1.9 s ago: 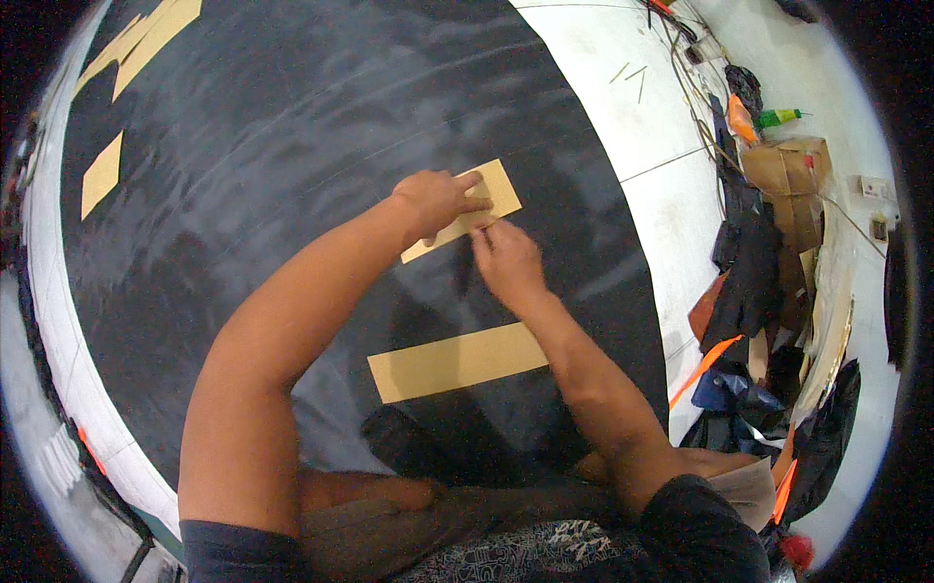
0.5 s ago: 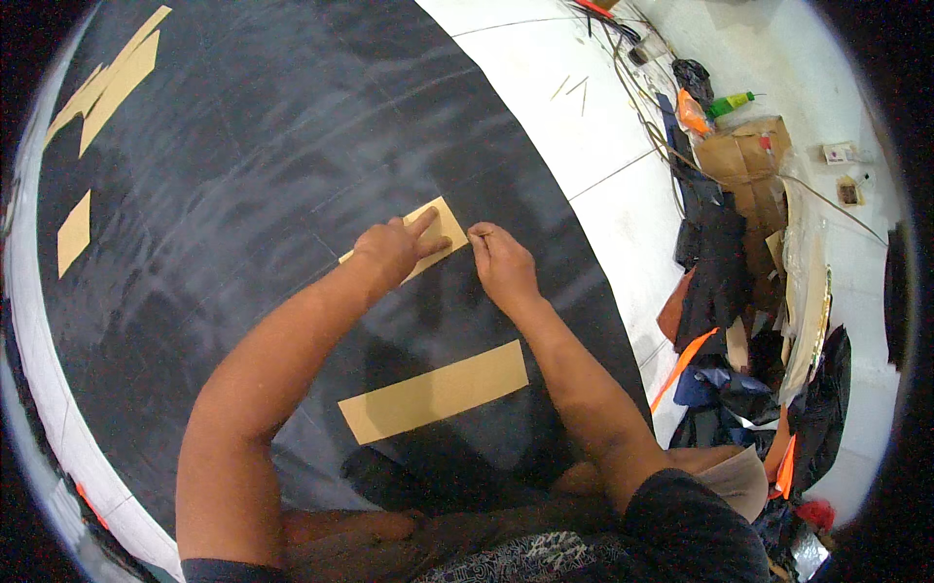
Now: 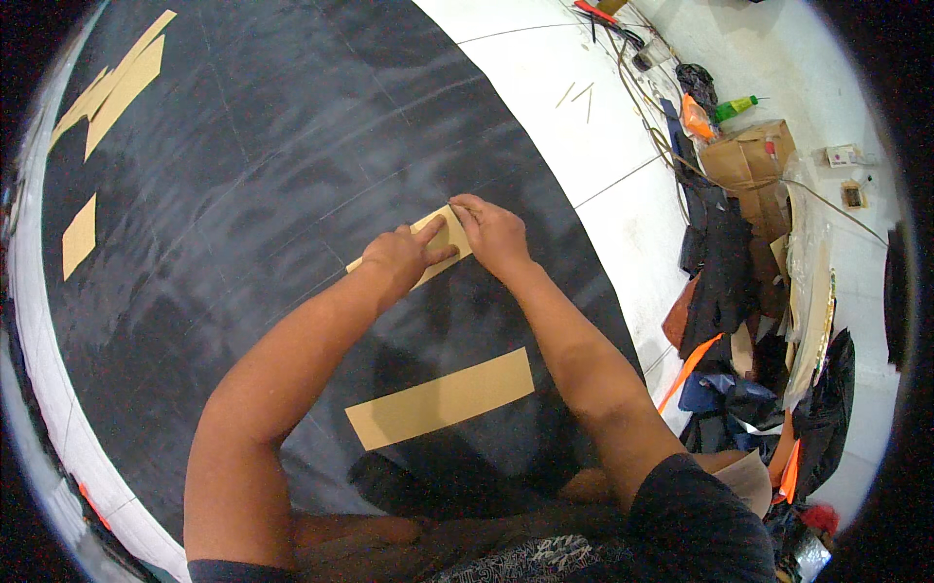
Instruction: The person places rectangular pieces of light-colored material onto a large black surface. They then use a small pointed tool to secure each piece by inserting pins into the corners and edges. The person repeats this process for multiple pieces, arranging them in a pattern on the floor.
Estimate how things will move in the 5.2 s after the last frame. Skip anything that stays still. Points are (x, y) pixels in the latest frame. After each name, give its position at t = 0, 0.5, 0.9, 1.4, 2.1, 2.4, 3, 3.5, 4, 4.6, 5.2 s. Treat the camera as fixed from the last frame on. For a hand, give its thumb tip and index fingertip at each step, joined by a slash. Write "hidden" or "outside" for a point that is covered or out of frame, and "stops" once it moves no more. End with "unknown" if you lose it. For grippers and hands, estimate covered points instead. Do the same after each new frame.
short tan cardboard template: (423, 245) (423, 245) (423, 245) (408, 255) (480, 235) (493, 218) (495, 210) (491, 212) (489, 210) (495, 211) (497, 208)
thin pointed marking tool: (454, 206) (459, 209) (468, 229) (570, 202) (528, 253) (537, 225) (537, 214) (535, 213) (538, 203) (545, 193) (546, 192)
left hand: (408, 270)/(455, 255) (409, 267)/(456, 255) (399, 275)/(454, 252) (379, 290)/(449, 250) (476, 256)/(441, 234) (471, 256)/(464, 231) (463, 244)/(446, 219) (459, 248)/(442, 221) (456, 249)/(439, 222) (462, 246)/(443, 220) (462, 241)/(444, 218)
right hand: (459, 208)/(455, 202) (464, 212)/(461, 204) (472, 239)/(467, 228) (576, 213)/(570, 207) (515, 273)/(515, 248) (520, 235)/(526, 214) (516, 223)/(523, 203) (515, 226)/(522, 205) (519, 213)/(524, 193) (529, 200)/(531, 181) (529, 197)/(532, 178)

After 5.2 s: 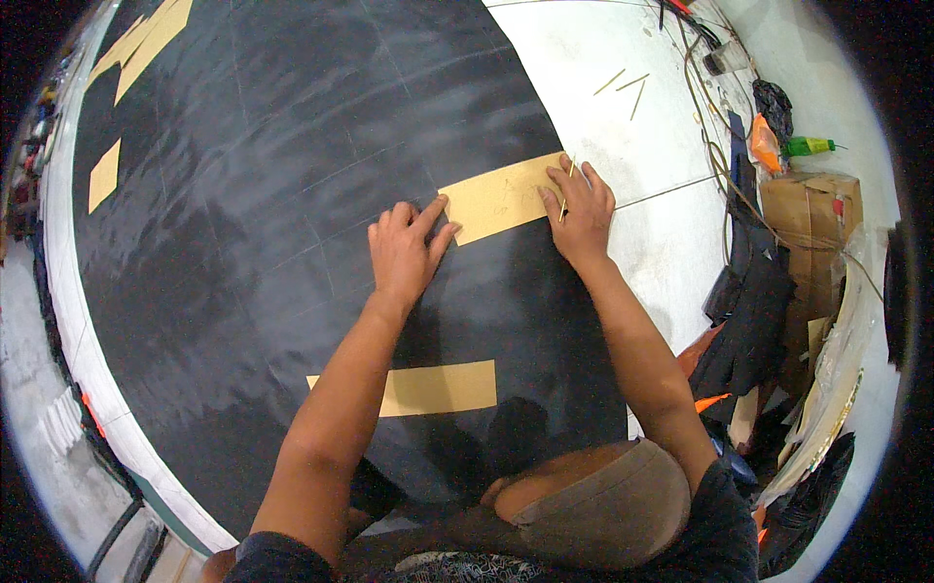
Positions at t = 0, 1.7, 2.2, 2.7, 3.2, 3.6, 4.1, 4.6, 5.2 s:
thin pointed marking tool: (566, 189) (561, 191) (564, 190) (583, 210) (474, 240) (534, 221) (575, 205) (583, 205) (566, 166)
left hand: (454, 229)/(440, 201) (451, 232)/(446, 199) (475, 232)/(493, 204) (464, 212)/(511, 206) (458, 228)/(520, 204) (457, 223)/(517, 204) (485, 211)/(536, 197) (495, 216)/(534, 199) (502, 214)/(529, 203)
right hand: (545, 192)/(553, 171) (539, 194)/(547, 174) (555, 188)/(558, 167) (565, 218)/(559, 212) (473, 248)/(471, 241) (522, 227)/(521, 222) (565, 210)/(565, 205) (582, 206)/(581, 202) (569, 172)/(565, 163)

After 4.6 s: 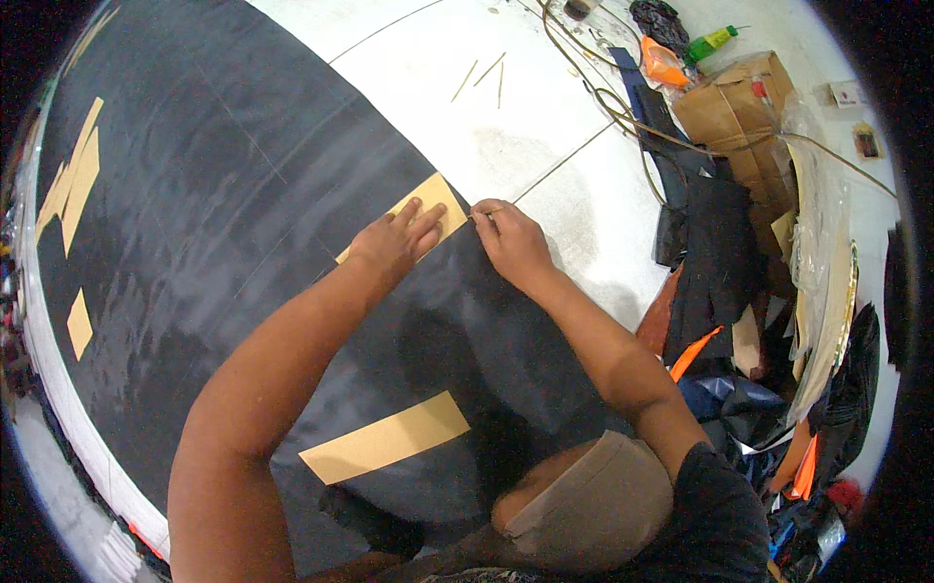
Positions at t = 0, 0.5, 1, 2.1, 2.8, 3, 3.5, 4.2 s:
short tan cardboard template: (414, 229) (414, 229) (414, 229) (414, 229) (414, 229) (414, 229) (300, 329) (254, 439)
thin pointed marking tool: (480, 213) (450, 183) (478, 209) (491, 204) (461, 210) (461, 202) (516, 197) hidden
left hand: (407, 256)/(436, 225) (412, 251)/(434, 230) (412, 249)/(434, 230) (366, 284)/(435, 225) (374, 275)/(441, 222) (376, 271)/(438, 223) (325, 336)/(311, 302) (244, 412)/(214, 397)
right hand: (478, 216)/(479, 211) (454, 188)/(448, 180) (476, 213)/(473, 208) (483, 206)/(483, 204) (465, 215)/(463, 206) (465, 208)/(461, 199) (516, 185)/(504, 191) (430, 428)/(408, 413)

